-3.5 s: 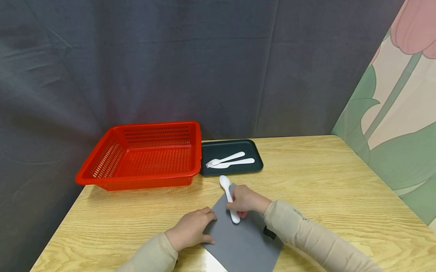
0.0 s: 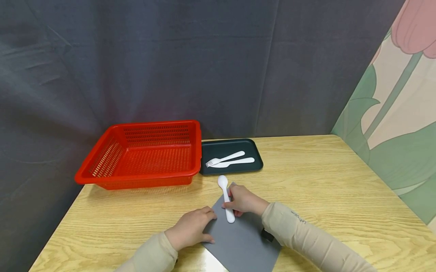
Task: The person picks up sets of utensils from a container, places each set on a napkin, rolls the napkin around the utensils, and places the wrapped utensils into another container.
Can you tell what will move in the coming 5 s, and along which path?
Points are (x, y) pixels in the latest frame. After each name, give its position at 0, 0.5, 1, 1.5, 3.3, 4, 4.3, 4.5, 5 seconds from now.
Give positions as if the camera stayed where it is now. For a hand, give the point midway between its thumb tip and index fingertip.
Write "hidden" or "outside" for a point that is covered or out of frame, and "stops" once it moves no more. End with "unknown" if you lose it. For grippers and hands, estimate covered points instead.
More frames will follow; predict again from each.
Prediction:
right hand: (230, 204) (230, 204) (230, 203) (232, 202) (237, 190) (239, 185) (241, 183) (242, 182) (244, 178)

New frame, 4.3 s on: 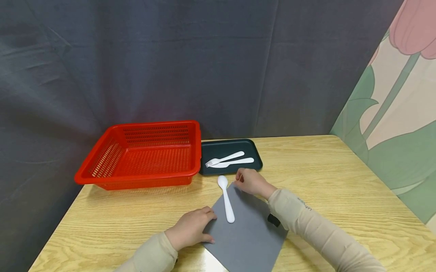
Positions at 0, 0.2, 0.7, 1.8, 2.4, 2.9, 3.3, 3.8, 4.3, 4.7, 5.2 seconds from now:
right hand: (241, 183) (242, 182) (244, 178) (246, 174) (246, 171) (248, 169) (248, 169) (248, 167) stops

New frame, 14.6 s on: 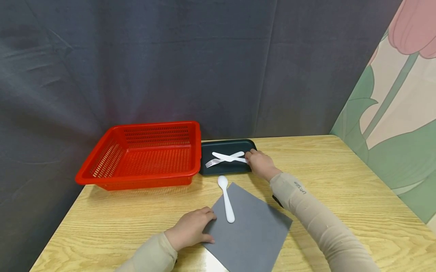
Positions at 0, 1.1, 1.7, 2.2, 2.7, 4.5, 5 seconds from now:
right hand: (253, 162) (254, 162) (255, 163) (256, 164) (256, 165) (257, 170) (256, 172)

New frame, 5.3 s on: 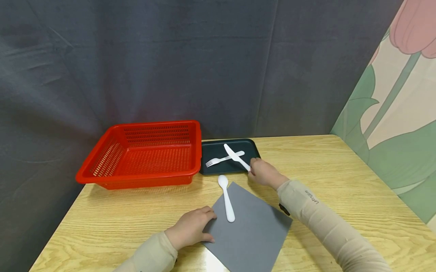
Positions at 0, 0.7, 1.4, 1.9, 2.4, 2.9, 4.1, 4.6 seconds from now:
white plastic knife: (240, 160) (241, 164) (243, 168) (244, 171) (244, 173) (245, 174) (243, 180) (243, 182)
right hand: (256, 172) (254, 175) (253, 180) (252, 182) (252, 184) (253, 185) (252, 191) (251, 193)

